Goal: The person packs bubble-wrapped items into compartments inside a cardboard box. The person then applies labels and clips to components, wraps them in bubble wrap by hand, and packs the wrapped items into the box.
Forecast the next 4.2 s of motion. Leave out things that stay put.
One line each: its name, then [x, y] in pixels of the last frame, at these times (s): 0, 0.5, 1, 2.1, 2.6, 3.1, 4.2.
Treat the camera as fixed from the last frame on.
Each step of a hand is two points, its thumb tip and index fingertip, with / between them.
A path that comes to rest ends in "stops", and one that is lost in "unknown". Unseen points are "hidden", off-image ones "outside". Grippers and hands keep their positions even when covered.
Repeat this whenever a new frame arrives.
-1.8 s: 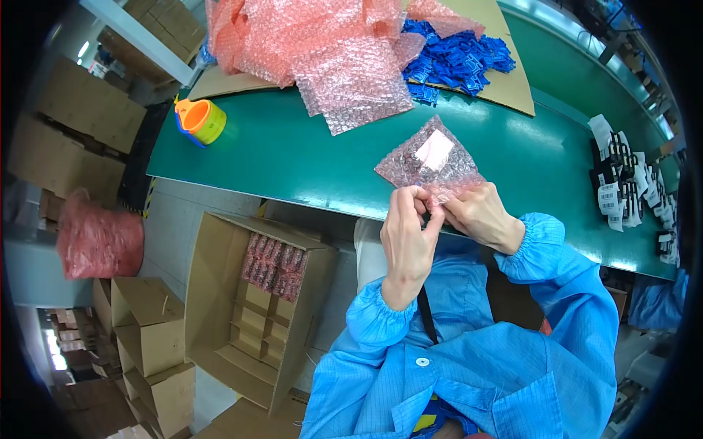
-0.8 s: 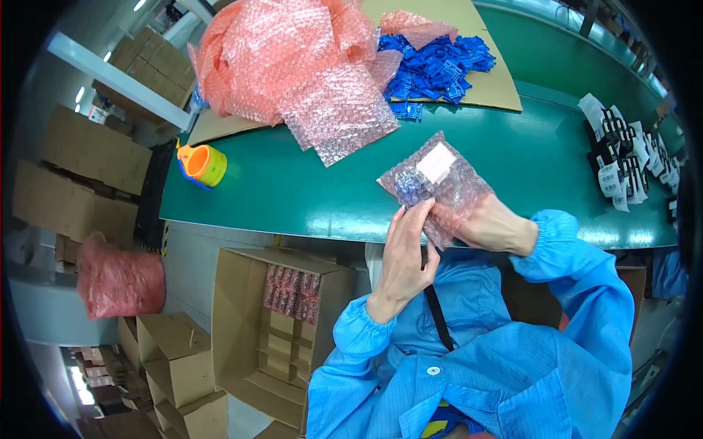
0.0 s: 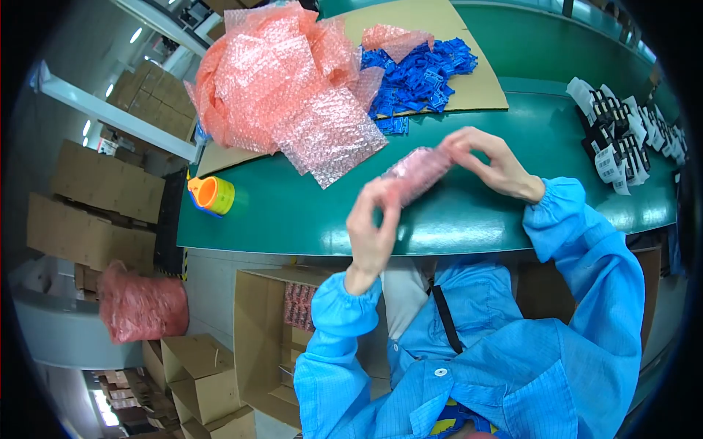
pink bubble bag containing labeled component: [415, 176] [412, 179] [418, 193] [241, 207] stops
black component with white barcode label: hidden hidden hidden hidden [593, 108] [494, 138] [426, 205]
left hand: [397, 195]/[393, 192] [391, 184]/[374, 199] [392, 195]/[382, 210] [235, 199]/[239, 200] [232, 196]/[236, 206] [311, 168]/[306, 163] [427, 201]/[421, 191]
right hand: [454, 159]/[449, 151] [445, 161]/[451, 164] [444, 221]/[427, 206] [564, 150]/[553, 113] [612, 132]/[590, 88] [521, 164]/[508, 104] [446, 198]/[438, 183]

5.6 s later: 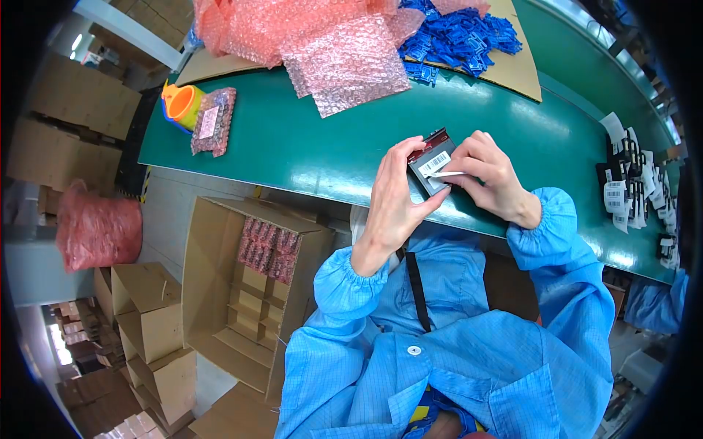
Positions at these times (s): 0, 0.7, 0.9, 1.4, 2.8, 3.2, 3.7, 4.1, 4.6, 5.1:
black component with white barcode label: [433, 165] [438, 165] [429, 152] [477, 134] [477, 140] [471, 166] [426, 159] stops
pink bubble wrap bag: [354, 69] [354, 69] [354, 69] [354, 69] [413, 120] [447, 152] [432, 163] stops
blue plastic clips: [421, 74] [421, 74] [421, 74] [421, 74] [421, 74] [421, 74] [421, 74] [414, 71] [406, 70] [405, 70]
left hand: [443, 192]/[421, 141] [442, 190]/[424, 160] [436, 179]/[416, 157] [443, 148]/[422, 107] [441, 145]/[436, 138] [484, 176]/[483, 167] [465, 176]/[464, 169] stops
right hand: [450, 179]/[447, 171] [435, 144]/[452, 124] [462, 142]/[464, 143] [499, 122]/[478, 144] [479, 136]/[473, 146] [464, 160]/[451, 141] [470, 177]/[467, 180] [448, 82]/[420, 64] [427, 70]/[421, 64] [419, 80]/[399, 60]

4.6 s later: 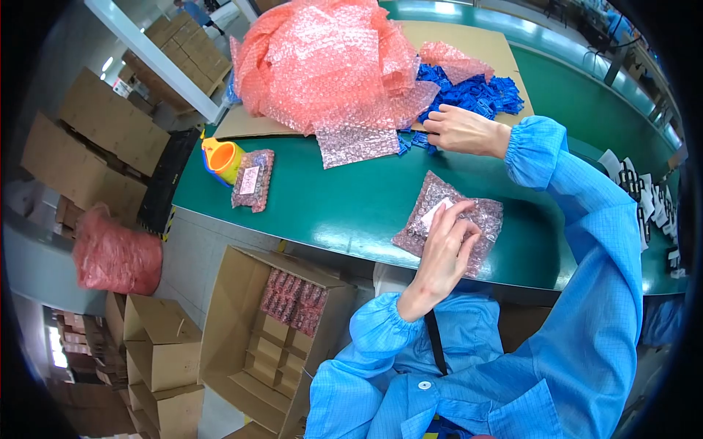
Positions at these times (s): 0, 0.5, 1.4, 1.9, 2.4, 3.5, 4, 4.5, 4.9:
black component with white barcode label: [438, 217] [440, 218] [441, 220] [446, 219] [448, 210] [440, 176] [449, 205] [454, 230] [446, 207]
pink bubble wrap bag: [449, 223] [451, 223] [450, 224] [451, 221] [444, 217] [438, 170] [451, 203] [454, 228] [441, 201]
blue plastic clips: [424, 142] [424, 141] [512, 206] [467, 237] [440, 229] hidden hidden hidden hidden
left hand: [475, 237]/[475, 232] [475, 237]/[476, 231] [469, 259]/[468, 253] [468, 261]/[468, 255] [465, 266]/[463, 260] [410, 163]/[408, 157] [432, 203]/[422, 199] [432, 225]/[419, 220] [401, 208]/[378, 184]
right hand: [442, 141]/[436, 136] [435, 150]/[418, 133] [511, 214]/[521, 203] [475, 245]/[480, 239] [455, 255]/[452, 238] [466, 154]/[460, 152] [477, 192]/[482, 194] [482, 245]/[484, 228] [454, 226]/[457, 195]

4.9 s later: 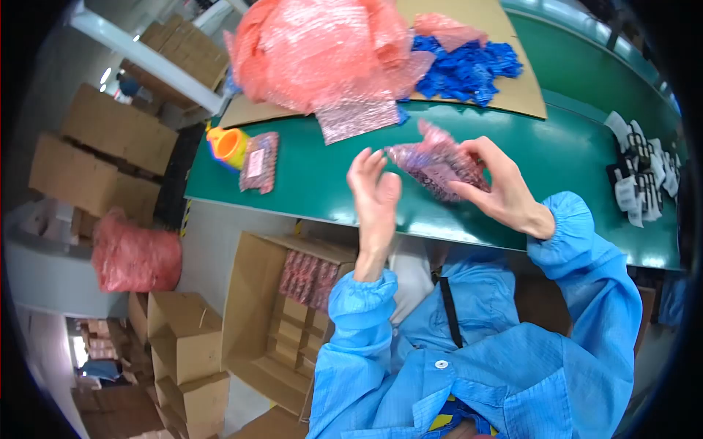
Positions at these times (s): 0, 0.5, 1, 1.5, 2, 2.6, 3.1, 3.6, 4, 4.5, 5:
black component with white barcode label: [444, 169] [244, 162] [247, 160] [254, 156] stops
pink bubble wrap bag: [439, 164] [243, 160] [248, 160] [254, 156] stops
black component with white barcode label: hidden hidden hidden [632, 148] [490, 193] [487, 192] [485, 182] [483, 176] [485, 183] [489, 193] [492, 159]
left hand: [401, 175]/[377, 153] [243, 158]/[235, 151] [238, 153]/[230, 153] [269, 126]/[253, 109] [475, 227]/[502, 188] [471, 217]/[486, 200] [483, 188]/[478, 170] [503, 201]/[473, 156] [494, 204]/[475, 155] [494, 214]/[479, 163] [502, 186]/[483, 163]
right hand: [455, 189]/[455, 156] [424, 213]/[415, 178] [587, 179]/[592, 149] [621, 172]/[628, 154] [501, 171]/[500, 162] [508, 221]/[503, 207] [502, 210]/[497, 191] [500, 181]/[496, 171] [496, 189]/[492, 182] [492, 187]/[505, 176] [501, 175]/[499, 178]

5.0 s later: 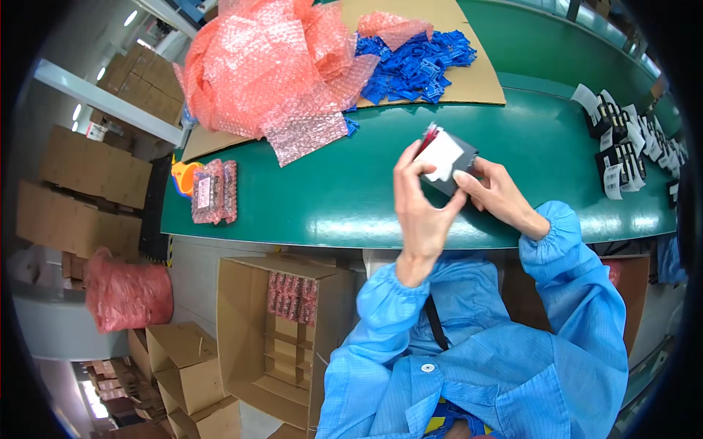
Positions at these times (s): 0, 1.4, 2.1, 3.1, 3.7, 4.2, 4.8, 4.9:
black component with white barcode label: [445, 159] [474, 145] [448, 187] [440, 189] [440, 189] [400, 169] [392, 169] [392, 167]
pink bubble wrap bag: [305, 131] [359, 185] [384, 181] [394, 174] [415, 170] [395, 175] [377, 176] [375, 176]
left hand: [459, 186]/[433, 167] [379, 215]/[379, 210] [404, 191]/[403, 183] [403, 194]/[402, 189] [446, 195]/[446, 189] [438, 193]/[436, 187] [428, 193]/[426, 187] [428, 193]/[427, 188]
right hand: [457, 175]/[457, 176] [482, 145]/[470, 152] [457, 185]/[449, 174] [450, 201]/[454, 174] [440, 188]/[433, 178] [433, 182]/[421, 176] [387, 94]/[366, 86] [377, 87]/[359, 79]

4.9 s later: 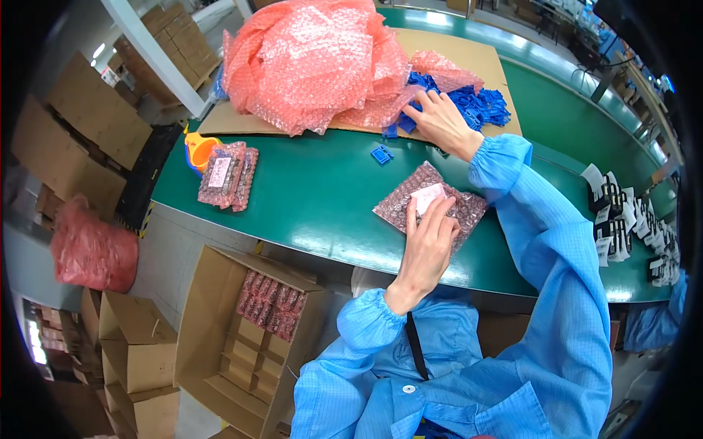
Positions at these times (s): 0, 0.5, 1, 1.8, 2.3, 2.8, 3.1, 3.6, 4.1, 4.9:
pink bubble wrap bag: [429, 205] [419, 210] [416, 210] [430, 235] [430, 235] [430, 235] [430, 235] [457, 216] [452, 216] [436, 214]
blue plastic clips: [404, 124] [390, 132] [401, 131] [423, 129] [432, 201] [463, 233] [487, 236] [477, 237] [436, 234] [402, 205]
left hand: [452, 231]/[453, 227] [453, 231]/[452, 227] [453, 232]/[452, 227] [422, 200]/[415, 179] [407, 186]/[431, 177] [448, 211]/[467, 203] [469, 223]/[486, 212] [447, 252]/[446, 229] [443, 255]/[444, 245] [426, 260]/[442, 217]
right hand: [423, 123]/[410, 110] [403, 134]/[398, 120] [385, 136]/[381, 123] [420, 130]/[414, 120] [435, 211]/[432, 187] [457, 246]/[465, 219] [489, 249]/[493, 241] [479, 248]/[488, 239] [446, 246]/[446, 238] [442, 251]/[430, 236]

